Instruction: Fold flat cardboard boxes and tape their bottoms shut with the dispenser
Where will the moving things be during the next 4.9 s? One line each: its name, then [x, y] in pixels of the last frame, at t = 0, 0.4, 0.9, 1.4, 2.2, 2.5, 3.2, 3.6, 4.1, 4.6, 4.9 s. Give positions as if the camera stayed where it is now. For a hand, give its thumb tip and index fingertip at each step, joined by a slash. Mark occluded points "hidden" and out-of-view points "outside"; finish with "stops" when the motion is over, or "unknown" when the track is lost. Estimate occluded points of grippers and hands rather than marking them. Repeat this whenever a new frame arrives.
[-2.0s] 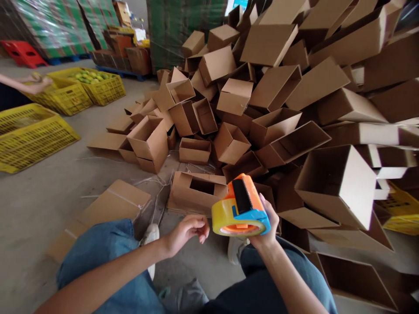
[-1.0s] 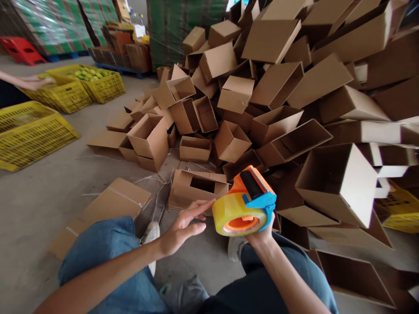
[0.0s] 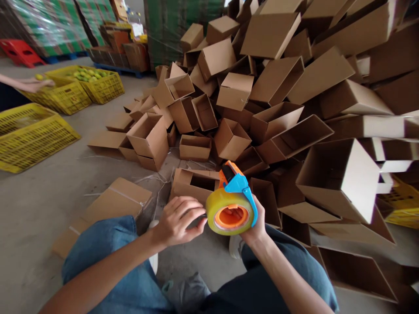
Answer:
blue and orange tape dispenser: [232, 201] [228, 202] [225, 203] [226, 202] [227, 205] [226, 205] [225, 208] stops
left hand: [202, 216]/[206, 213] [199, 215]/[200, 214] [198, 212]/[200, 215] [198, 211]/[202, 216] [202, 216]/[201, 218] [201, 216]/[198, 220] [197, 219]/[195, 223] [199, 223]/[197, 225] [203, 222]/[200, 225] stops
right hand: [245, 189]/[241, 196] [242, 190]/[237, 196] [240, 190]/[236, 196] [239, 188]/[237, 196] [238, 190]/[234, 197] [238, 190]/[235, 198] [234, 191]/[233, 200] stops

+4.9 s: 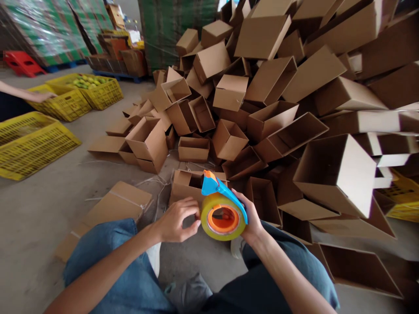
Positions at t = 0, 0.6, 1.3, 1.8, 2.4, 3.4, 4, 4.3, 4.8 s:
left hand: [199, 221]/[197, 224] [198, 219]/[195, 225] [203, 224]/[195, 225] [203, 222]/[194, 229] [200, 218]/[197, 222] [193, 221]/[190, 227] [190, 219]/[198, 224] [204, 225]/[196, 221] [203, 222]/[198, 221]
right hand: [230, 191]/[228, 197] [231, 192]/[228, 196] [228, 192]/[227, 197] [229, 193]/[227, 197] [231, 192]/[228, 195] [224, 193]/[220, 197] [227, 191]/[222, 196] stops

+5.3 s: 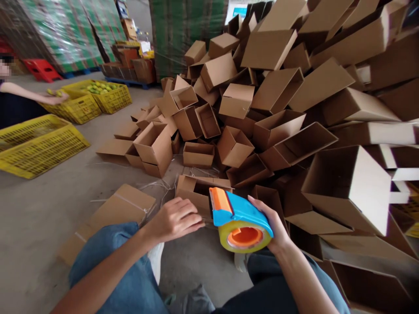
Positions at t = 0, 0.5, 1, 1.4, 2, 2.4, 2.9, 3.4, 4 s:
blue and orange tape dispenser: [241, 220] [245, 220] [243, 217] [242, 218] [243, 221] [243, 221] [234, 231] [229, 254] [230, 244]
left hand: [202, 221]/[199, 219] [206, 230]/[212, 224] [209, 220]/[209, 218] [208, 221]/[207, 218] [206, 233]/[202, 223] [202, 217]/[205, 218] [207, 227]/[200, 214] [209, 237]/[209, 230] unknown
right hand: [246, 197]/[246, 207] [250, 197]/[250, 207] [250, 196]/[249, 207] [248, 197]/[247, 206] [252, 200]/[247, 207] [254, 202]/[248, 205] [245, 213]/[251, 221] [242, 238]/[241, 233] [246, 235]/[245, 228]

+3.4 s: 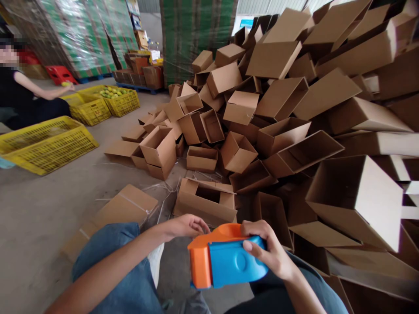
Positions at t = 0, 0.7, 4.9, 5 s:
blue and orange tape dispenser: [228, 256] [230, 247] [228, 165] [223, 161]
right hand: [241, 242]/[240, 237] [245, 238]/[245, 232] [235, 188]/[236, 144] [230, 185]/[231, 142]

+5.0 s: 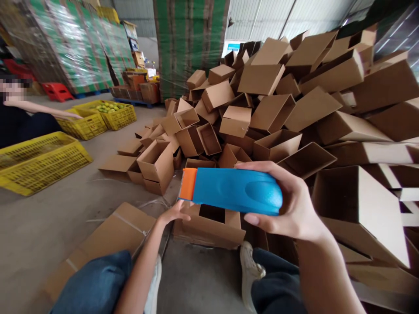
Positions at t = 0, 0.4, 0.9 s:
blue and orange tape dispenser: [232, 189] [189, 176] [142, 167]
right hand: [241, 216]/[238, 169] [198, 201]/[198, 156] [145, 185]/[148, 147]

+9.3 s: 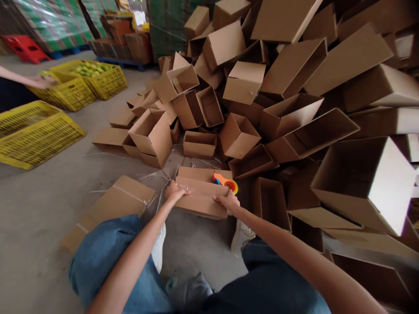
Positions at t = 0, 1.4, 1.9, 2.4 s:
left hand: [189, 193]/[178, 185] [178, 184]/[180, 187] unknown
right hand: [215, 198]/[225, 194] [226, 197]/[225, 194] stops

